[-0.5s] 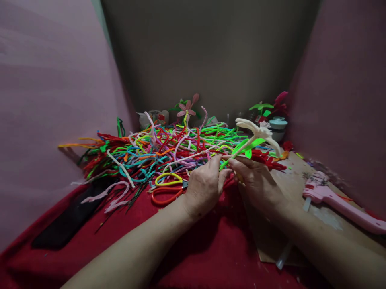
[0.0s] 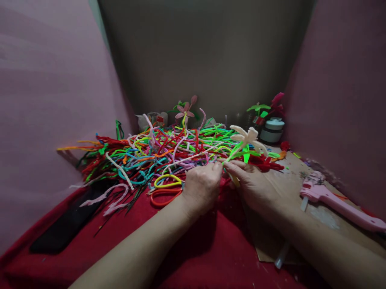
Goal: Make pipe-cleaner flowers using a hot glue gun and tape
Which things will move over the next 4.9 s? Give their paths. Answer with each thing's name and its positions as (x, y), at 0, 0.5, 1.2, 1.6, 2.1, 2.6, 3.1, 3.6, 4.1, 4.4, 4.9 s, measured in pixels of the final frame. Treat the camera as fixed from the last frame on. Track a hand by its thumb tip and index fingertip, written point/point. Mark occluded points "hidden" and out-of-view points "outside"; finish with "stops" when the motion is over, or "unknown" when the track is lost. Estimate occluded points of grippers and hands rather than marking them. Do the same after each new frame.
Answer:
left hand: (216, 172)/(218, 173) (226, 165)/(226, 174) (219, 170)/(222, 176) (226, 164)/(226, 175) (225, 171)/(225, 178) (224, 168)/(222, 180) (228, 166)/(226, 175) (223, 171)/(223, 179) (228, 168)/(227, 177) (229, 169)/(228, 178) (223, 168)/(223, 174)

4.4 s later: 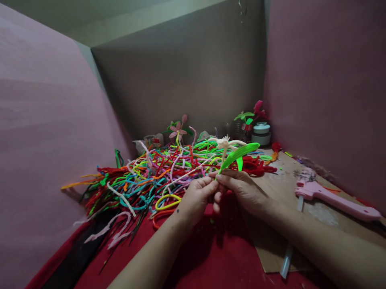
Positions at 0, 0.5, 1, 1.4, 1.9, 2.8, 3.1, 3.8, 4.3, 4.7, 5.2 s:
cream pipe-cleaner flower with green leaves: (228, 156) (229, 156) (216, 166) (216, 169) (213, 170) (232, 158) (233, 159) (230, 156) (228, 156) stops
left hand: (221, 181)/(222, 190) (216, 181)/(217, 187) (220, 183)/(217, 173) (215, 180)/(219, 181) (218, 179)/(216, 180) (225, 184)/(219, 179) (219, 187)/(220, 192) (220, 180)/(220, 188) (217, 180)/(216, 186) (217, 183)/(219, 185) (218, 185)/(220, 191)
right hand: (218, 176)/(209, 179) (217, 176)/(212, 181) (210, 189)/(209, 195) (209, 193)/(215, 207) (208, 196)/(210, 206) (221, 172)/(213, 174) (219, 174)/(213, 175) (217, 177)/(209, 174) (216, 177)/(207, 175) (218, 181)/(215, 180) (217, 177)/(211, 177)

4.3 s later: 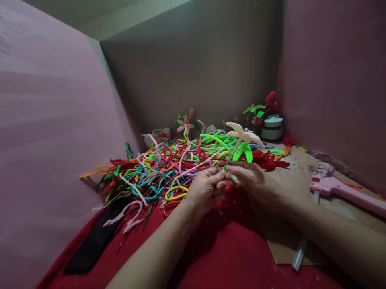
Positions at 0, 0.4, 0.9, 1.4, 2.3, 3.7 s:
right hand: (226, 169)/(217, 167) (229, 173)/(225, 171) (227, 169)/(221, 169) (229, 169)/(220, 168) (228, 168)/(220, 171) (228, 170)/(228, 175)

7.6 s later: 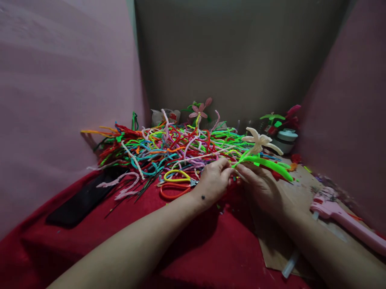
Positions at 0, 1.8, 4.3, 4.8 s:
cream pipe-cleaner flower with green leaves: (253, 151) (256, 147) (261, 146) (257, 146)
left hand: (234, 169)/(232, 176) (237, 167)/(237, 173) (242, 173)/(238, 179) (240, 168)/(240, 176)

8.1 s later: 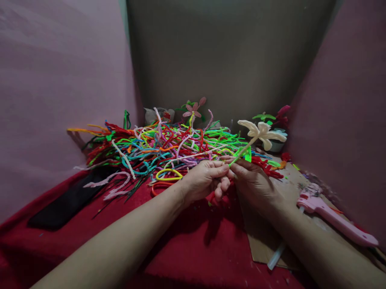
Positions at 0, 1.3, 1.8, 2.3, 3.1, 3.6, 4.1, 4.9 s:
left hand: (230, 167)/(232, 178) (230, 166)/(229, 170) (229, 171)/(229, 176) (230, 169)/(230, 175) (231, 166)/(231, 175) (223, 172)/(223, 173) (230, 166)/(229, 172) (226, 171)/(226, 173)

